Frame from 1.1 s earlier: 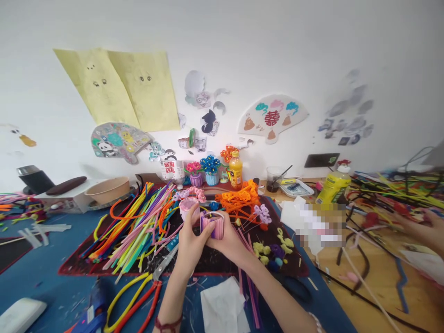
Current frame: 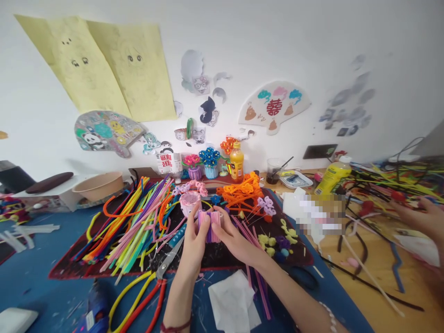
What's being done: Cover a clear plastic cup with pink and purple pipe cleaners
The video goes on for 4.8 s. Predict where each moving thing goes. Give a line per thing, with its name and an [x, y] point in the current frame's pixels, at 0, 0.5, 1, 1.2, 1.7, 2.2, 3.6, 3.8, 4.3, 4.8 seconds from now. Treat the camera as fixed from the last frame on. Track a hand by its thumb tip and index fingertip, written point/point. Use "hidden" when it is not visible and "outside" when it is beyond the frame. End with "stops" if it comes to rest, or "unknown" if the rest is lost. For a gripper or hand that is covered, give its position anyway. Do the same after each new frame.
clear plastic cup with pink and purple pipe cleaner strips: [210, 226] [215, 215] [215, 216] [216, 218] [216, 219] [219, 215] [225, 216] stops
left hand: [206, 214]/[200, 204] [218, 222]/[202, 203] [217, 225]/[200, 204] [218, 225]/[202, 205] [207, 221]/[208, 213] [206, 223]/[209, 217] [206, 222]/[212, 237] [211, 225]/[214, 231] [213, 224]/[213, 238] [209, 221]/[213, 235]
right hand: [213, 224]/[209, 209] [222, 210]/[213, 207] [220, 212]/[212, 208] [215, 217]/[213, 209] [206, 236]/[215, 204] [209, 232]/[219, 200] [223, 221]/[232, 198] [226, 220]/[232, 199] [229, 220]/[225, 205] [230, 218]/[228, 204]

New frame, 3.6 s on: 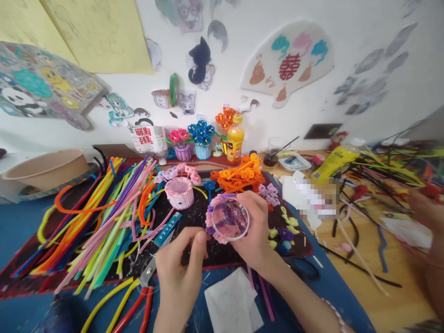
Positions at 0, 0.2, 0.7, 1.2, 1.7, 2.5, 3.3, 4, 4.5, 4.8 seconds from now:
clear plastic cup with pink and purple pipe cleaner strips: [228, 218] [227, 220] [225, 222] [226, 220] [225, 212] [215, 227] stops
left hand: [202, 231]/[210, 246] [209, 233]/[212, 238] [211, 231]/[211, 248] [206, 228]/[211, 244] [207, 233]/[213, 212] [201, 226]/[201, 231] [184, 221]/[181, 232] [209, 225]/[198, 206] [213, 225]/[199, 207] [215, 224]/[196, 203]
right hand: [222, 221]/[239, 198] [226, 219]/[240, 200] [229, 218]/[230, 209] [230, 216]/[234, 206] [209, 232]/[223, 196] [209, 257]/[208, 212] [214, 255]/[209, 214] [211, 255]/[208, 214] [209, 260]/[208, 216] [207, 259]/[207, 214]

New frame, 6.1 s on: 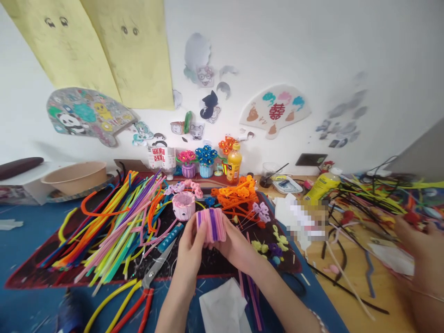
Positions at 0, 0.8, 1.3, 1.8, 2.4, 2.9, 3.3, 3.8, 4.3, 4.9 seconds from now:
clear plastic cup with pink and purple pipe cleaner strips: [211, 226] [214, 220] [210, 217] [211, 217] [202, 224] [199, 228] [194, 252] stops
left hand: [206, 220]/[204, 212] [222, 233]/[204, 208] [200, 220]/[202, 212] [187, 251]/[192, 233] outside outside [204, 257]/[181, 236] [194, 268]/[179, 240] [185, 274]/[178, 251] [185, 274]/[177, 248]
right hand: [221, 217]/[210, 214] [220, 221]/[215, 205] [220, 220]/[211, 212] [216, 216]/[209, 215] [204, 214]/[201, 207] [200, 235]/[202, 210] [204, 254]/[198, 232] [202, 262]/[189, 237] [207, 266]/[192, 231] [196, 280]/[192, 235]

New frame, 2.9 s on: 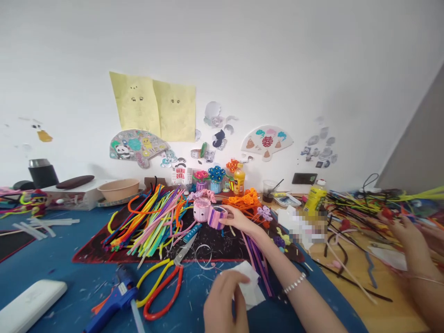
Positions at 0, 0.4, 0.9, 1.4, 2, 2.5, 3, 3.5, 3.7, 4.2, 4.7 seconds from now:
clear plastic cup with pink and purple pipe cleaner strips: [217, 217] [217, 223] stops
left hand: [232, 284]/[249, 285] [223, 233]/[206, 219] [217, 237]/[203, 225] [211, 240]/[204, 229] [211, 243]/[202, 229] [213, 245]/[205, 229] [209, 246]/[202, 229] [214, 243]/[213, 228] [212, 245]/[210, 232] [216, 245]/[221, 237] [273, 287]/[289, 289]
right hand: [218, 222]/[218, 208] [225, 220]/[218, 215] [224, 225]/[212, 217] [227, 229]/[213, 215] [219, 244]/[214, 216] [216, 238]/[219, 214] [213, 238]/[211, 214] [219, 227]/[211, 213] [216, 232]/[217, 213] [230, 208]/[233, 200] unknown

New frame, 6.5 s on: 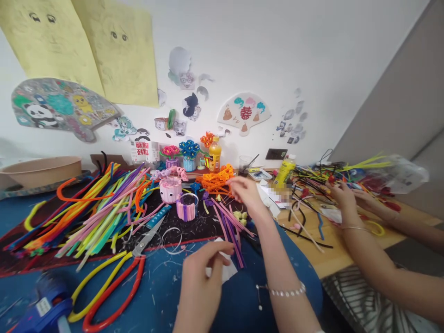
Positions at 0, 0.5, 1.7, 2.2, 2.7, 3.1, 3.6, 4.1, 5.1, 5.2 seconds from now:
purple pipe cleaner: hidden hidden [188, 197] [185, 201] [183, 202] [201, 207] [206, 202] [207, 204] [203, 201] [203, 201]
left hand: [219, 258]/[234, 251] [192, 247]/[205, 242] [193, 201]/[193, 204] [190, 201]/[189, 206] [184, 201]/[188, 209] [200, 205]/[203, 221] [207, 207]/[208, 227] [206, 206]/[204, 227] [203, 209]/[198, 200] [202, 209]/[197, 199]
right hand: [231, 188]/[230, 188] [222, 221]/[228, 220] [190, 195]/[193, 200] [202, 200]/[196, 197] [201, 194]/[197, 196] [208, 192]/[202, 199] [207, 199]/[195, 206] [207, 199]/[196, 204] [207, 187]/[205, 198] [206, 187]/[206, 199]

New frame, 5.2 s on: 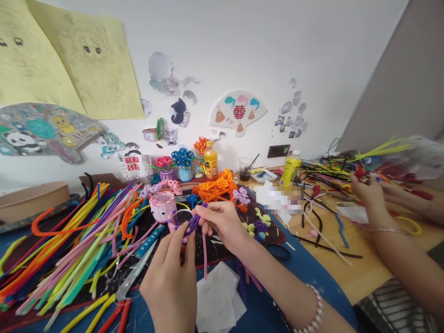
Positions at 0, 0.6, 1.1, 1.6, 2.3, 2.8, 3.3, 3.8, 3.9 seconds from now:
purple pipe cleaner: [194, 224] [195, 222] [194, 222] [194, 224] [195, 223] [190, 227] [189, 237] stops
left hand: [193, 236]/[187, 222] [190, 235]/[186, 227] [191, 235]/[187, 229] [189, 236]/[183, 231] [188, 238]/[190, 233] [182, 237]/[184, 232] [181, 243]/[186, 239] [179, 245]/[185, 247] [179, 245]/[185, 251]
right hand: [195, 207]/[197, 221] [194, 209]/[197, 223] [196, 208]/[198, 222] [196, 207]/[199, 221] [195, 208]/[196, 219] [192, 219]/[193, 226] [185, 239]/[187, 244] [185, 240]/[183, 248] [184, 241]/[185, 250]

